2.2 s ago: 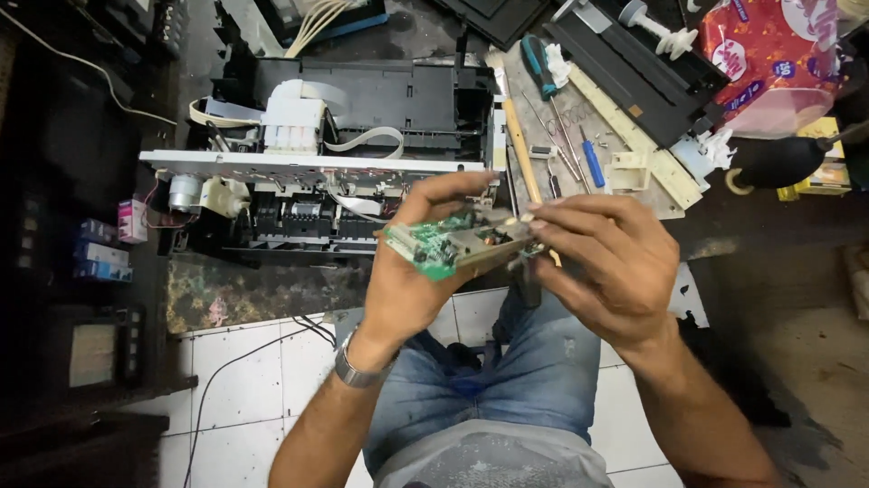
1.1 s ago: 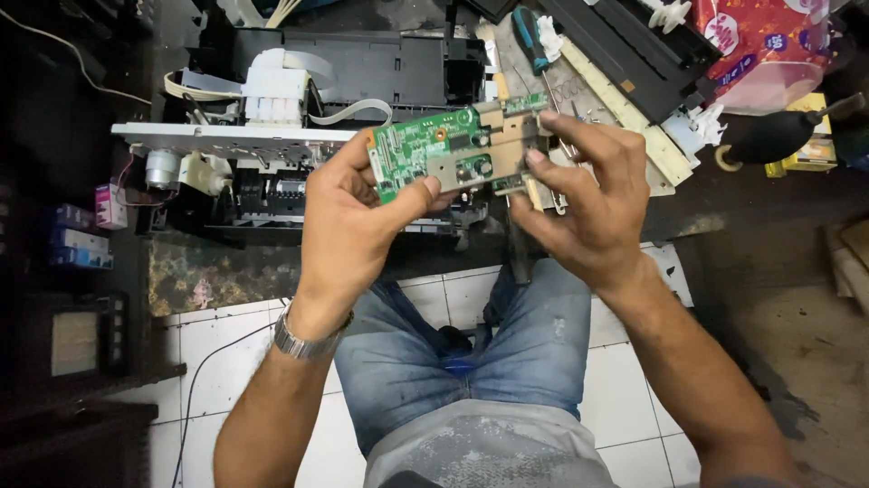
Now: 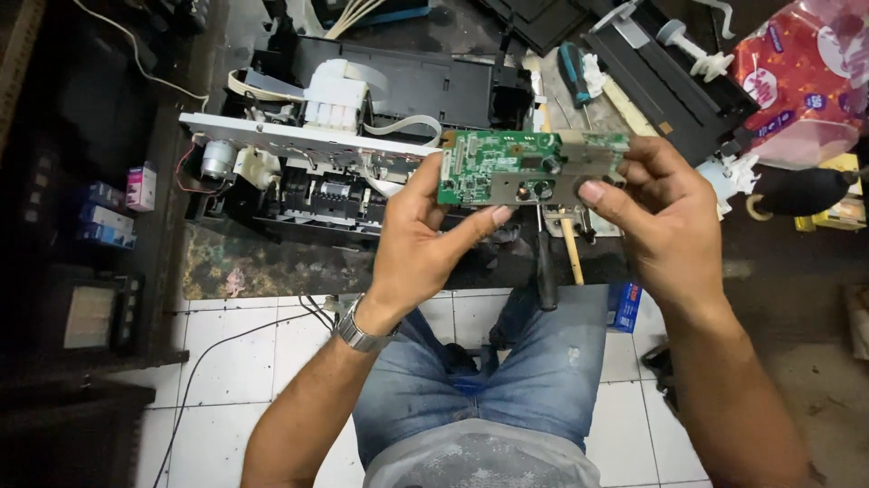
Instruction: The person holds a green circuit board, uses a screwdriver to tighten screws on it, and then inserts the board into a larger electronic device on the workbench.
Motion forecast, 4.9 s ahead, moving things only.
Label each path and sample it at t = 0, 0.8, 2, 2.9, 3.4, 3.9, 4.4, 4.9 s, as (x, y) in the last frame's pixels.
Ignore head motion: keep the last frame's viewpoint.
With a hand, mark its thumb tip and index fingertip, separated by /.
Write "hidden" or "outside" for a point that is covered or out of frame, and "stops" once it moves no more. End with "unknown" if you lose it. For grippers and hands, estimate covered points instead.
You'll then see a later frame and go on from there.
green circuit board with metal shield: (532, 168) (521, 167) (525, 157) (556, 164) (549, 195) (539, 182) (538, 165) (543, 157)
left hand: (505, 210)/(489, 153) (491, 200)/(462, 131) (499, 186)/(478, 128) (509, 235)/(487, 187) (500, 223)/(491, 197) (495, 211)/(478, 203) (496, 196)/(480, 187) (506, 189)/(486, 182)
right hand: (585, 187)/(600, 156) (558, 201)/(571, 157) (565, 202)/(571, 159) (586, 216)/(615, 161) (582, 233)/(610, 184) (566, 230)/(593, 181) (567, 229)/(587, 172) (563, 210)/(598, 138)

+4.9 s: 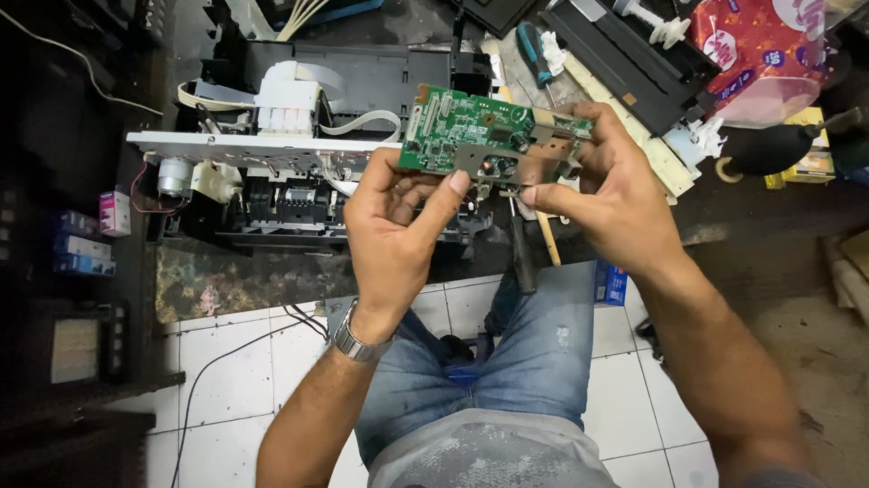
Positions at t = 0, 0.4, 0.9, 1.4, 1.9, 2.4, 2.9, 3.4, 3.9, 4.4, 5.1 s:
green circuit board with metal shield: (494, 141) (490, 134) (494, 124) (506, 120) (508, 186) (489, 179) (486, 161) (486, 154) (490, 154) (494, 151) (511, 137)
left hand: (458, 178)/(438, 173) (460, 168)/(434, 153) (461, 157)/(437, 150) (472, 165)/(441, 153) (479, 209)/(441, 183) (467, 213)/(435, 164) (461, 200)/(435, 181) (471, 194)/(450, 164) (477, 195)/(439, 134) (468, 187)/(446, 135) (359, 162)/(372, 140)
right hand: (522, 193)/(550, 116) (537, 196)/(540, 111) (543, 173)/(550, 97) (554, 176)/(568, 104) (545, 212)/(572, 117) (536, 227)/(578, 129) (541, 207)/(568, 104) (552, 176)/(562, 99) (544, 184)/(558, 84) (549, 183)/(570, 79) (543, 169)/(565, 129)

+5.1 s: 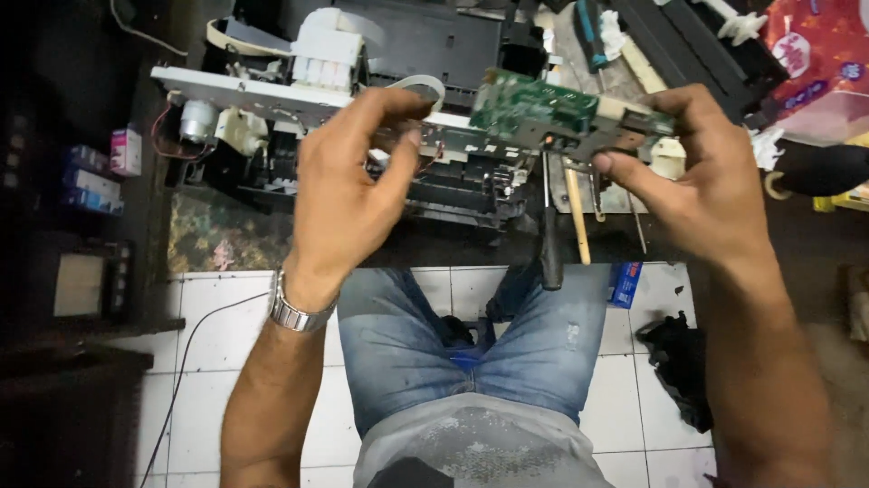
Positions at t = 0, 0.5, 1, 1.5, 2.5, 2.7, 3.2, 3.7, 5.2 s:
green circuit board with metal shield: (570, 122) (538, 153) (524, 158) (512, 156) (480, 150) stops
left hand: (410, 130)/(426, 107) (437, 180)/(423, 143) (426, 161)/(423, 133) (421, 129)/(416, 110) (444, 153)/(428, 107) (416, 142)/(415, 124) (401, 148)/(410, 134) (400, 162)/(391, 142) (394, 176)/(391, 156)
right hand: (600, 162)/(632, 120) (567, 185)/(592, 146) (556, 186)/(581, 149) (551, 182)/(574, 144) (524, 171)/(550, 147) (525, 168)/(552, 147) (520, 166)/(551, 147) (517, 167)/(559, 143) (520, 167)/(560, 147)

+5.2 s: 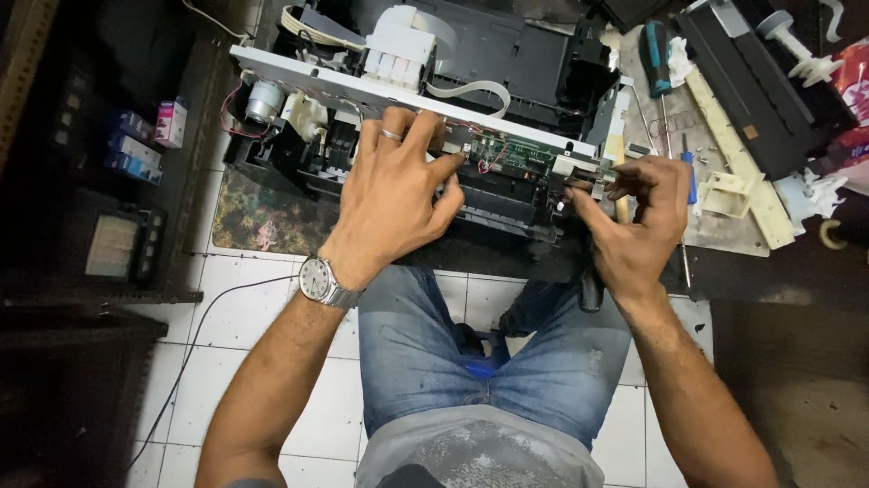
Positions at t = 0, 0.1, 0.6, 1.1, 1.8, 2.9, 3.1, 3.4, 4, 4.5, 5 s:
left hand: (453, 179)/(451, 158) (453, 178)/(450, 159) (453, 178)/(453, 158) (454, 176)/(454, 159) (455, 179)/(456, 155) (462, 160)/(463, 142) (454, 146)/(462, 135) (474, 147)/(485, 114) (494, 155)/(495, 113) (494, 158)/(492, 113) (484, 160)/(482, 112)

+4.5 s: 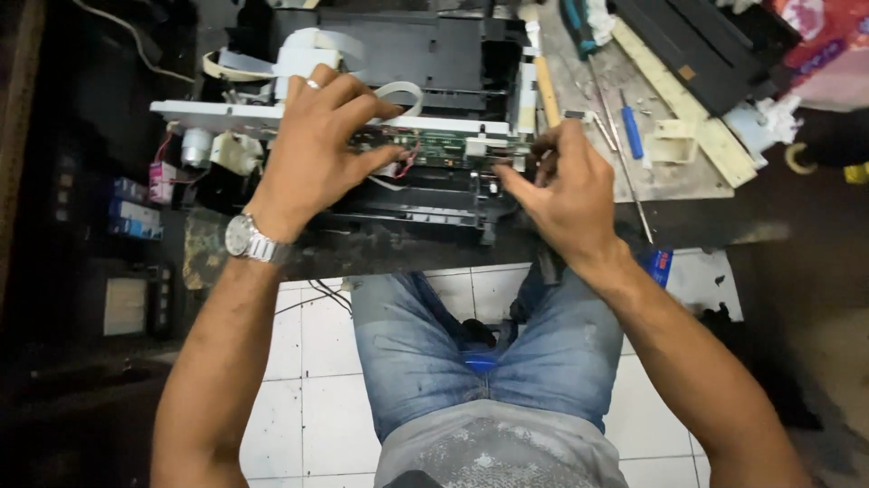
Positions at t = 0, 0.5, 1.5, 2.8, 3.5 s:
green circuit board with metal shield: (456, 146) (452, 147) (456, 146) (478, 147) (479, 134)
left hand: (409, 155)/(394, 113) (402, 159)/(386, 114) (372, 146)/(397, 88) (493, 160)/(499, 117) (492, 158)/(492, 108)
right hand: (497, 168)/(536, 149) (497, 169)/(538, 147) (495, 168)/(535, 152) (597, 209)/(607, 204) (545, 190)/(541, 168)

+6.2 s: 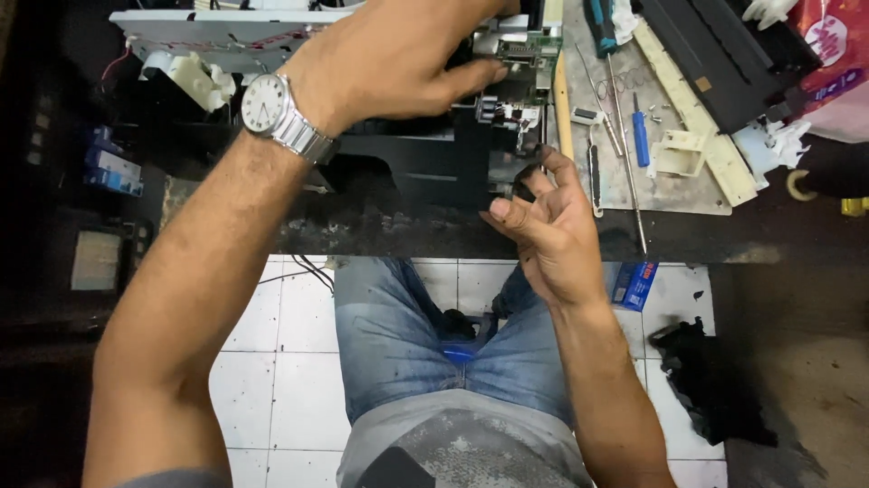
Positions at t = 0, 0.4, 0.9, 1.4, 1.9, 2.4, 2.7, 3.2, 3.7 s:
green circuit board with metal shield: (492, 43) (490, 81) (492, 104) (495, 104) (504, 105) (507, 107) (489, 108) (468, 109) (472, 109)
open black printer chassis: (346, 61) (361, 65) (361, 77) stops
left hand: (497, 67)/(511, 10) (504, 103)/(511, 53) (507, 120)/(511, 81) (507, 120)/(509, 80) (512, 122)/(508, 82) (513, 124)/(504, 82) (504, 131)/(513, 66) (441, 116)/(439, 62) (443, 86)/(440, 79)
right hand: (496, 205)/(531, 148) (493, 218)/(526, 159) (487, 215)/(536, 163) (486, 213)/(536, 165) (543, 209)/(548, 165) (518, 124)/(540, 78) (519, 122)/(539, 84) (516, 123)/(539, 92) (512, 122)/(536, 88)

